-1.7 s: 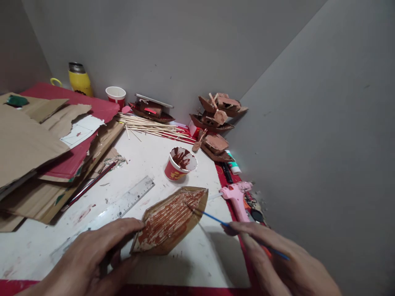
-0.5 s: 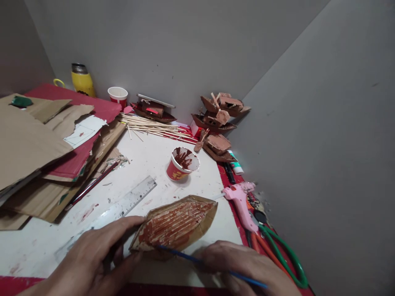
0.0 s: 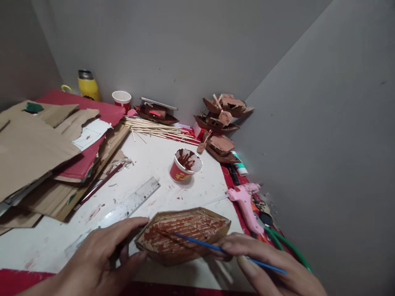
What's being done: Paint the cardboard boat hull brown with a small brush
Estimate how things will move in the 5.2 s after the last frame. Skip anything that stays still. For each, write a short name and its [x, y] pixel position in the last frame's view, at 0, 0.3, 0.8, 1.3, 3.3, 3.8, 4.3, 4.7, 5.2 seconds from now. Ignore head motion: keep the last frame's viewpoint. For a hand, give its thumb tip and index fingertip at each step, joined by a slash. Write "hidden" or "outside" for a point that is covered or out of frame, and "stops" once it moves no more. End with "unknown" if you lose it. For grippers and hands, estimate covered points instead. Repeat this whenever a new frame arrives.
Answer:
cardboard boat hull with ribbed deck: [183, 235] [184, 245] stops
small blue paintbrush: hidden hidden [273, 246] [285, 251] hidden hidden hidden [256, 217] [278, 229]
left hand: [143, 250]/[152, 223] [128, 246]/[137, 224] [83, 227]/[79, 250] [87, 225]/[94, 224] [110, 220]/[93, 244] [118, 213]/[113, 207] [114, 210]/[113, 199] [113, 230]/[121, 226] [104, 228]/[110, 220]

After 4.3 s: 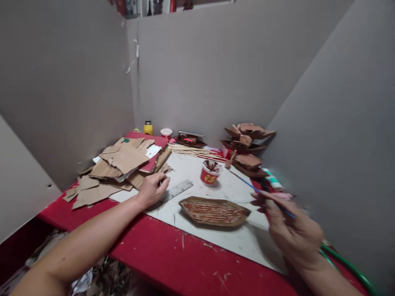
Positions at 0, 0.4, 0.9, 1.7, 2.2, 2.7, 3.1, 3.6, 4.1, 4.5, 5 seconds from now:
small blue paintbrush: hidden [264, 193] [272, 192] [297, 193] [247, 195] [228, 201] [226, 204] stops
left hand: [173, 181]/[171, 177] [174, 188]/[177, 188] [170, 184]/[172, 183] [165, 186]/[166, 185] [173, 190]/[173, 190] [185, 206]/[189, 195] [187, 204]/[194, 193] stops

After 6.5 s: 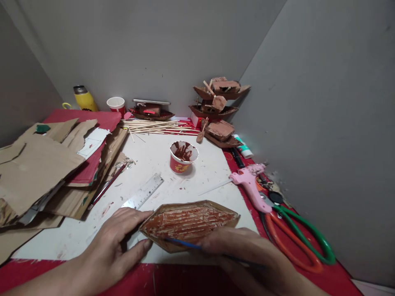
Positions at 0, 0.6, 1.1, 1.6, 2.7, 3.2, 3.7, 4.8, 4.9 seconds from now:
small blue paintbrush: [209, 250] [215, 248] [219, 242] [227, 239] [213, 252] [226, 250] [230, 255] [244, 229] [240, 230]
right hand: [225, 262]/[214, 243] [226, 254]/[216, 245] [231, 239]/[218, 237] [235, 242]/[219, 235] [230, 257]/[216, 248] [233, 252]/[216, 247] [239, 254]/[222, 251] [247, 230]/[232, 227] [246, 231]/[230, 226]

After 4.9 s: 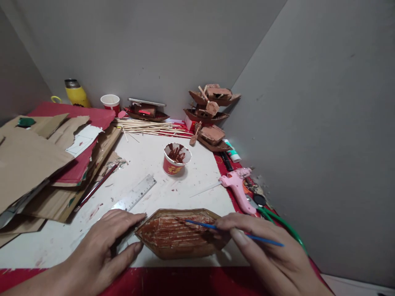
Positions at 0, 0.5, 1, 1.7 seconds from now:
small blue paintbrush: [228, 231] [266, 208] [220, 195] [220, 195]
left hand: [136, 242]/[148, 218] [137, 247]/[147, 214] [142, 263]/[139, 204] [149, 254]/[146, 202]
right hand: [234, 233]/[220, 228] [259, 212]/[244, 204] [230, 260]/[211, 202] [212, 255]/[196, 214]

